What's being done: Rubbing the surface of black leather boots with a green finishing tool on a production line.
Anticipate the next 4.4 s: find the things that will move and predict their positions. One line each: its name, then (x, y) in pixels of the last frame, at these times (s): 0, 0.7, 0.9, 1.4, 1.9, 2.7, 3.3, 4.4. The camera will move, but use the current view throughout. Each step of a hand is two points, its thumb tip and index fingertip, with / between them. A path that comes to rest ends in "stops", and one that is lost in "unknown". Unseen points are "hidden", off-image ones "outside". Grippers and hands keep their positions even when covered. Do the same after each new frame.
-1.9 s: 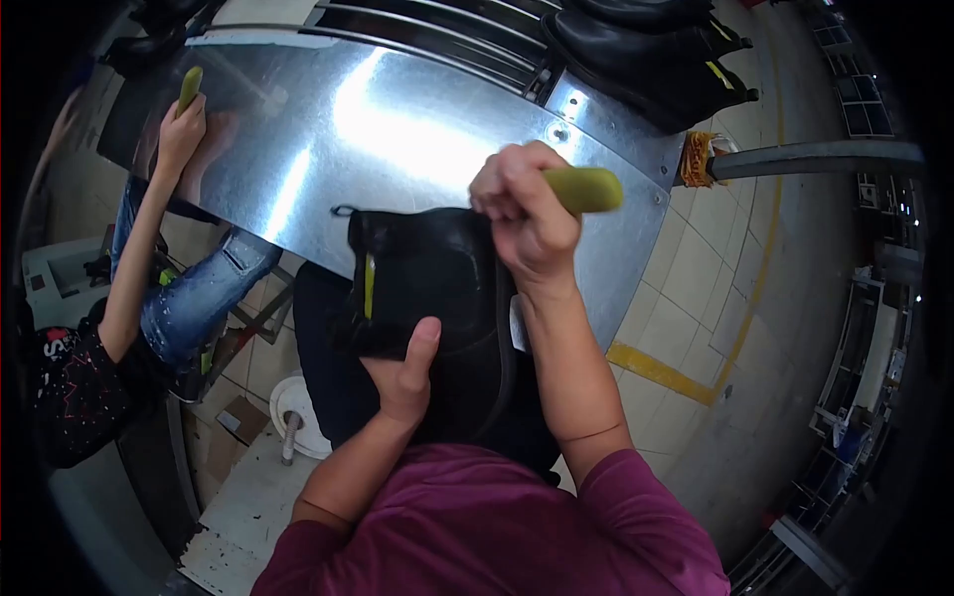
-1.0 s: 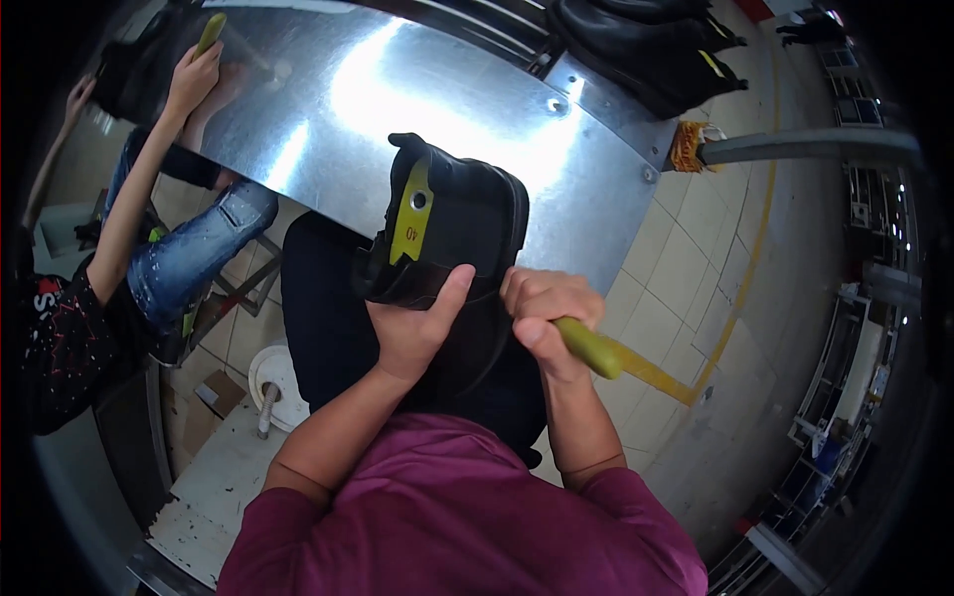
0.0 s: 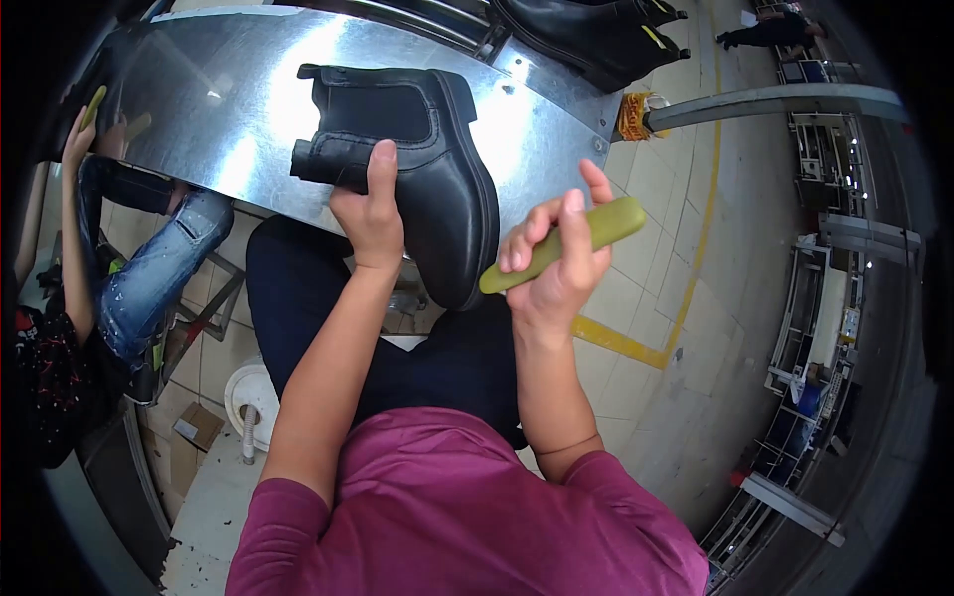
green finishing tool: (563, 244) (557, 163) (529, 90) (485, 8) (528, 82) (541, 85) (590, 253) (565, 180)
black leather ankle boot: (414, 167) (418, 158) (417, 156) (419, 159) (420, 166) (420, 163) (442, 180) (415, 162)
left hand: (387, 146)/(390, 143) (400, 152)/(401, 154) (402, 158)/(403, 154) (402, 156)/(402, 157) (396, 153)/(401, 151) (400, 154)/(400, 152) (446, 135)/(419, 121) (319, 53)/(379, 34)
right hand: (578, 195)/(581, 163) (551, 109)/(553, 113) (514, 43)/(520, 52) outside (523, 41)/(507, 60) (520, 68)/(511, 77) (569, 233)/(548, 236) (559, 148)/(564, 153)

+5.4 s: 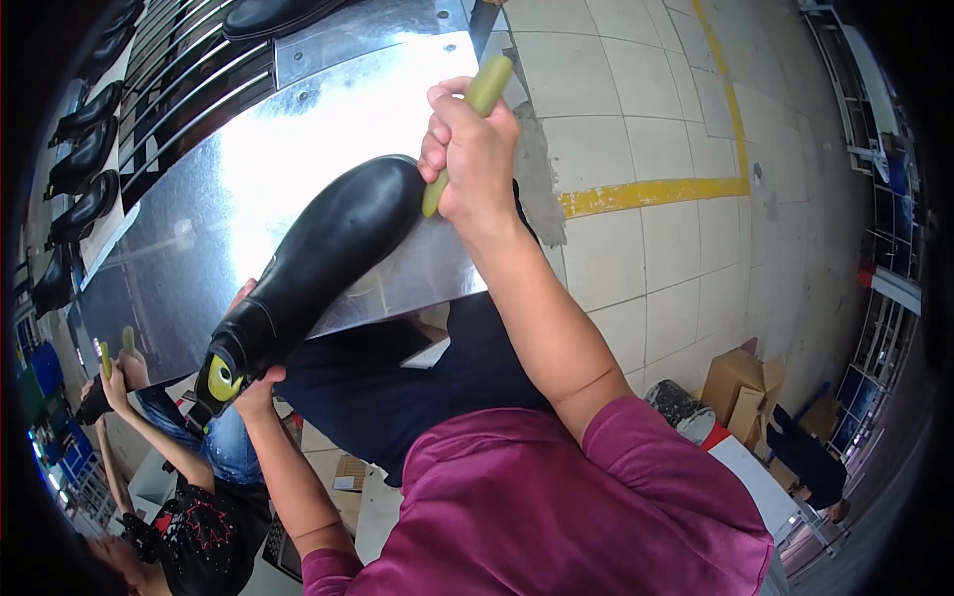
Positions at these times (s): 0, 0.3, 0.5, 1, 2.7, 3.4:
green finishing tool: (467, 131) (421, 99) (389, 97) (374, 77) (387, 84) (278, 166)
left hand: (280, 380)/(240, 292) (290, 383)/(248, 298) (285, 392)/(250, 299) (311, 349)/(260, 289) outside (112, 403)/(113, 397)
right hand: (436, 92)/(445, 92) (376, 82)/(385, 80) (341, 92)/(349, 91) (322, 68)/(330, 62) (339, 74)/(345, 64) (228, 174)/(238, 157)

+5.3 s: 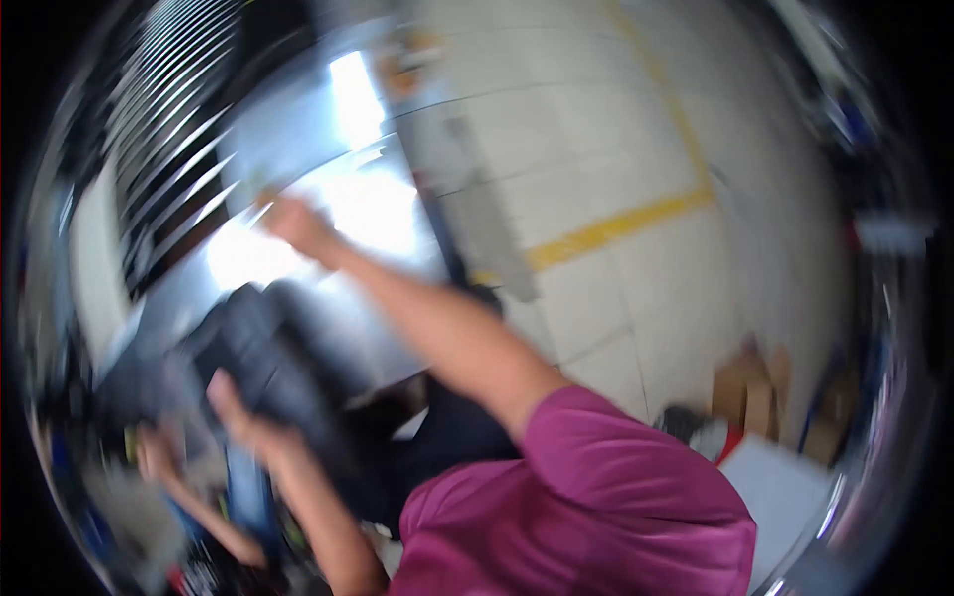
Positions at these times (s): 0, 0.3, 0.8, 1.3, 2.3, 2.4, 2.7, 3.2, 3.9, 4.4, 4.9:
green finishing tool: (265, 200) (264, 254) (230, 225) (221, 305) (288, 478) (309, 498) (367, 541) (432, 535) (292, 392) (287, 390) (258, 387)
black leather ankle boot: (276, 365) (273, 397) (279, 372) (280, 370) (274, 370) (272, 369) (271, 370) (263, 406) (305, 488) (313, 490) (333, 493)
left hand: (221, 386)/(218, 371) (237, 420)/(248, 407) (242, 401)/(248, 391) (241, 398)/(246, 389) (230, 397)/(236, 389) (229, 396)/(235, 388) (229, 399)/(235, 387) (238, 433)/(229, 421) (338, 500)/(274, 497) (333, 497)/(281, 499) (321, 507)/(294, 501)
right hand: (265, 235)/(258, 223) (237, 263)/(240, 252) (192, 203)/(202, 205) (185, 290)/(197, 289) (279, 484)/(271, 475) (296, 503)/(287, 496) (347, 535)/(341, 530) (419, 535)/(398, 533) (255, 384)/(254, 386) (252, 398)/(252, 395) (232, 381)/(235, 386)

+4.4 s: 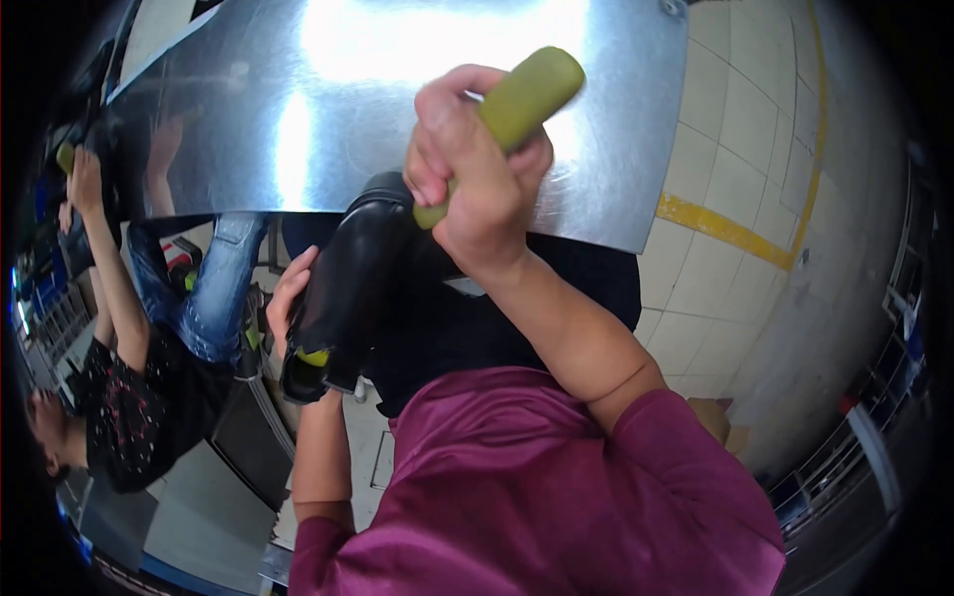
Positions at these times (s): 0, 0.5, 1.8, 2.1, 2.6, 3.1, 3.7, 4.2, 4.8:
green finishing tool: (499, 130) (440, 95) (397, 92) (507, 49) (662, 82) (570, 44) (323, 47) (660, 84) (507, 46)
black leather ankle boot: (355, 283) (373, 301) (371, 298) (379, 261) (446, 213) (426, 229) (413, 244) (428, 227) (439, 238)
left hand: (372, 305)/(300, 270) (350, 311)/(319, 284) (335, 303)/(314, 278) (346, 293)/(328, 261) (401, 250)/(395, 207) (411, 282)/(402, 285) (416, 272)/(403, 263) (405, 253)/(372, 234) (420, 265)/(390, 257)
right hand: (433, 97)/(423, 98) (399, 61)/(395, 72) (355, 73)/(353, 97) outside/(447, 28) (640, 26)/(621, 47) (496, 22)/(508, 46) (256, 91)/(298, 84) (618, 14)/(609, 47) (404, 51)/(437, 67)

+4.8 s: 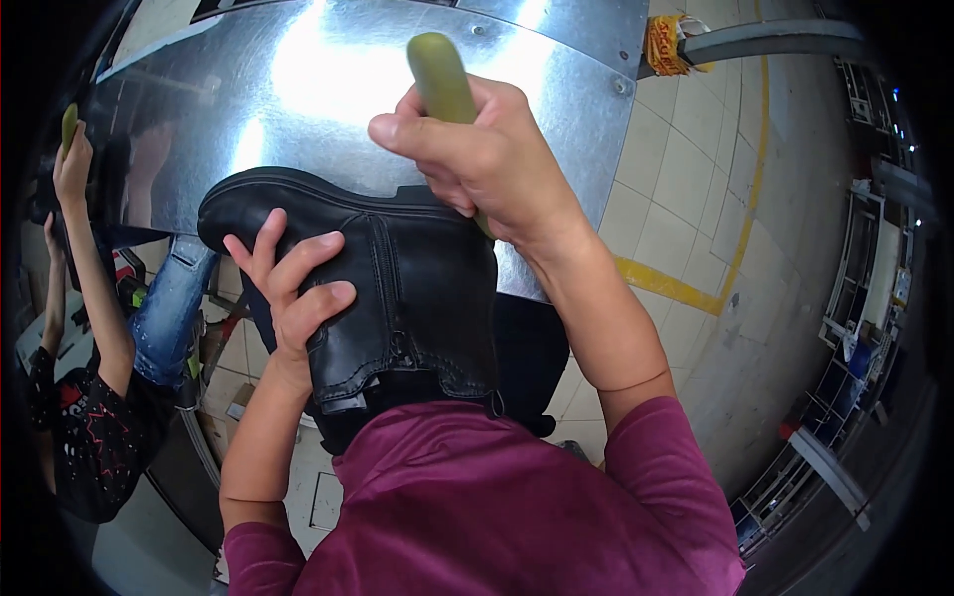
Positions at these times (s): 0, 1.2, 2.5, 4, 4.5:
green finishing tool: (455, 127) (608, 197) (498, 82) (534, 118) (532, 108)
black leather ankle boot: (380, 280) (369, 214) (325, 205) (364, 183) (356, 218)
left hand: (362, 302)/(338, 293) (342, 216)/(337, 166) (308, 206)/(287, 177) (346, 180)/(327, 122) (325, 219)/(308, 193)
right hand: (375, 124)/(397, 137) (620, 146)/(598, 163) (461, 39)/(453, 52) (519, 70)/(504, 94) (490, 70)/(482, 95)

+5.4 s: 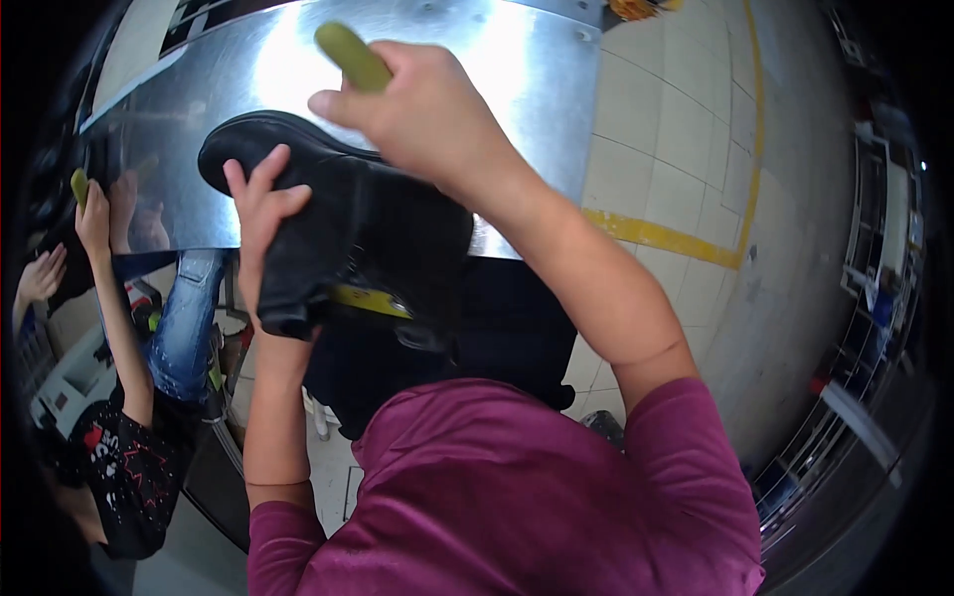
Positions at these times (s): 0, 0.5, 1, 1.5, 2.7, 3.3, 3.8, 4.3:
green finishing tool: (376, 82) (446, 101) (556, 142) (462, 146) (215, 99) (156, 110) (270, 79) (287, 38)
black leather ankle boot: (353, 223) (352, 236) (353, 250) (345, 266) (348, 247) (346, 231) (341, 235) (347, 221)
left hand: (329, 231)/(302, 195) (329, 238)/(302, 201) (336, 256)/(303, 230) (339, 271)/(304, 257) (379, 288)/(361, 269) (382, 281)/(376, 263) (358, 318)/(350, 278) (194, 164)/(216, 123)
right hand: (328, 98)/(361, 100) (369, 110)/(380, 117) (529, 76)/(516, 106) (402, 128)/(412, 136) (159, 113)/(197, 95) (113, 120)/(138, 111) (215, 69)/(243, 75) (234, 24)/(262, 28)

